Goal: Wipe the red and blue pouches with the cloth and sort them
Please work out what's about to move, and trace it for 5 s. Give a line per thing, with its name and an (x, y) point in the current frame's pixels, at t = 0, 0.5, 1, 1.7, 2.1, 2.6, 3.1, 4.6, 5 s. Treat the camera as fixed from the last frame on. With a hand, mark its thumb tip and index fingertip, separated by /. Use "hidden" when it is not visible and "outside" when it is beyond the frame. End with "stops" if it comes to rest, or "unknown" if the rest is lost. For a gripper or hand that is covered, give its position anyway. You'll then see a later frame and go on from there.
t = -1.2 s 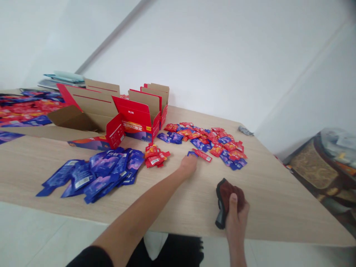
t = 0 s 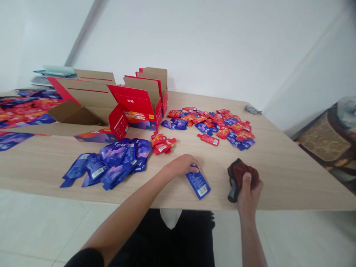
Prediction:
dark red-brown cloth: (240, 176) (239, 175) (227, 175) (202, 174) (205, 160) (201, 169) (199, 181) (240, 173) (239, 174)
blue pouch: (197, 182) (199, 177) (200, 184) (198, 189) (199, 184) (198, 187) (198, 195) (190, 176) (191, 179)
left hand: (196, 172)/(198, 170) (205, 218)/(206, 199) (198, 210)/(203, 198) (196, 210)/(200, 205) (197, 209)/(200, 205) (197, 209)/(201, 205) (197, 208)/(200, 205) (187, 177)/(179, 168) (185, 197)/(188, 181)
right hand: (247, 176)/(251, 175) (245, 174)/(249, 173) (230, 172)/(238, 170) (201, 178)/(205, 169) (205, 161)/(209, 156) (200, 169)/(203, 164) (197, 184)/(200, 178) (246, 171)/(251, 173) (245, 170)/(250, 172)

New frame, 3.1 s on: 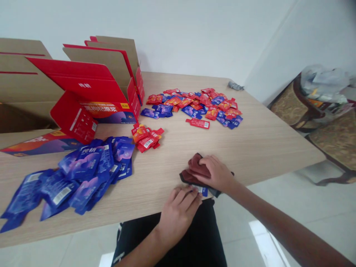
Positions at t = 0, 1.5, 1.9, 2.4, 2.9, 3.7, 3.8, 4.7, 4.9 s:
dark red-brown cloth: (197, 171) (236, 153) (234, 155) (219, 161) (184, 154) (181, 168) (174, 191) (214, 157) (215, 156)
blue pouch: (200, 189) (185, 170) (186, 174) (183, 178) (181, 181) (179, 187) (183, 170) (183, 178) (184, 185)
left hand: (199, 201)/(202, 197) (183, 171)/(172, 163) (185, 193)/(185, 175) (178, 210)/(186, 199) (177, 213)/(187, 201) (178, 211)/(186, 204) (177, 211)/(185, 206) (182, 206)/(188, 186) (179, 207)/(188, 195)
right hand: (195, 176)/(198, 167) (243, 151)/(246, 151) (241, 150)/(244, 151) (221, 161)/(230, 153) (183, 158)/(185, 150) (182, 176)/(185, 165) (178, 198)/(177, 187) (218, 155)/(224, 149) (220, 153)/(225, 149)

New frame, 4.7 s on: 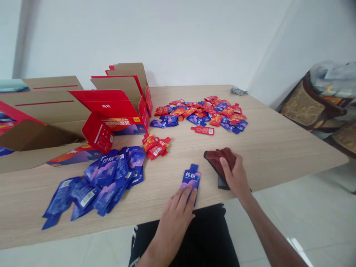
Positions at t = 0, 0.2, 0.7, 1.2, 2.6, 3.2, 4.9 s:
dark red-brown cloth: (219, 162) (220, 161) (220, 162) (220, 163) (188, 180) (207, 154) hidden
blue pouch: (190, 184) (192, 191) (196, 190) (195, 191) (190, 201) (190, 190) (85, 178)
left hand: (191, 212)/(195, 192) (187, 212)/(196, 200) (186, 197)/(184, 187) (180, 215)/(189, 205) (182, 216)/(192, 209) (198, 222)/(193, 206) (97, 196)/(96, 180)
right hand: (223, 160)/(229, 154) (225, 159)/(230, 154) (225, 158)/(231, 154) (224, 160)/(230, 155) (191, 183)/(193, 173) (207, 156)/(213, 147) unknown

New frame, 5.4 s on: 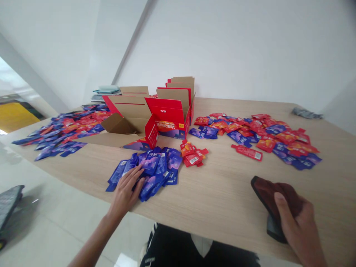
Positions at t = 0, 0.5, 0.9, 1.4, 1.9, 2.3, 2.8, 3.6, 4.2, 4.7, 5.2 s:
dark red-brown cloth: hidden (293, 200) (293, 200) (297, 202) (286, 200) (231, 208) (243, 194) (238, 213) (232, 214) (268, 180) (294, 200)
red pouch: (248, 152) (248, 152) (250, 151) (249, 179) (244, 198) (246, 196) (241, 218) (241, 235) (243, 196) (242, 212) (245, 220)
left hand: (142, 181)/(145, 172) (244, 177)/(237, 180) (250, 158)/(246, 148) (252, 199)/(242, 186) (237, 252)/(240, 221) (236, 250)/(244, 240) (237, 251)/(244, 242) (238, 250)/(245, 242) (237, 251)/(245, 243) (234, 241)/(243, 237) (237, 250)/(248, 246)

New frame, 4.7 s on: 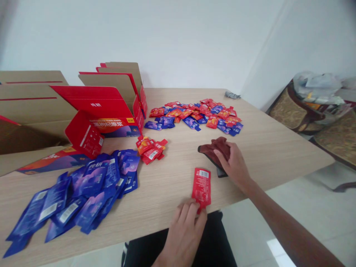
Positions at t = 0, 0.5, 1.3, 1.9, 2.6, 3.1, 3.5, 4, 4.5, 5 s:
dark red-brown cloth: (216, 152) (233, 161) (237, 161) (197, 185) (183, 200) (187, 170) (183, 169) (219, 170) (224, 175) (223, 174)
red pouch: (201, 188) (202, 194) (191, 197) (187, 190) (180, 174) (186, 193) (186, 193) (185, 195) (185, 207) (155, 152)
left hand: (200, 216)/(206, 208) (202, 224)/(210, 214) (192, 177)/(193, 166) (190, 229)/(199, 213) (189, 229)/(196, 217) (189, 228)/(196, 215) (189, 228)/(196, 215) (192, 229)/(197, 212) (187, 233)/(190, 221) (147, 171)/(156, 157)
right hand: (216, 152)/(222, 144) (236, 157)/(242, 153) (242, 156)/(246, 155) (199, 191)/(200, 176) (187, 198)/(187, 185) (188, 175)/(192, 163) (182, 170)/(183, 162) (218, 168)/(228, 160) (222, 171)/(232, 166) (222, 170)/(231, 166)

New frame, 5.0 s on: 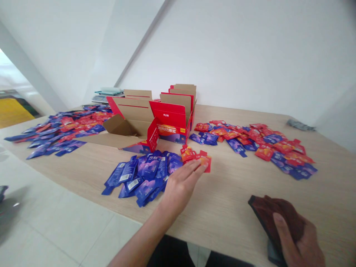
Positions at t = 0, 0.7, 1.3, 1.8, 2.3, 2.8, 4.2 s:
dark red-brown cloth: (275, 220) (273, 220) (272, 218) (280, 217) (287, 221) (294, 222) (248, 183)
red pouch: (202, 162) (192, 155) (192, 150) stops
blue pouch: (236, 147) (236, 147) (236, 147) (236, 143) (239, 156) (238, 217) (243, 219)
left hand: (197, 176)/(206, 167) (195, 170)/(198, 161) (199, 173)/(201, 164) (251, 162)/(247, 154) (254, 177)/(248, 171) outside/(246, 245) (239, 264)/(250, 257)
right hand: (275, 214)/(289, 216) (276, 214)/(286, 213) (279, 214)/(284, 210) (294, 215)/(290, 210) (306, 218)/(298, 215) (310, 219)/(307, 218) (248, 186)/(254, 179)

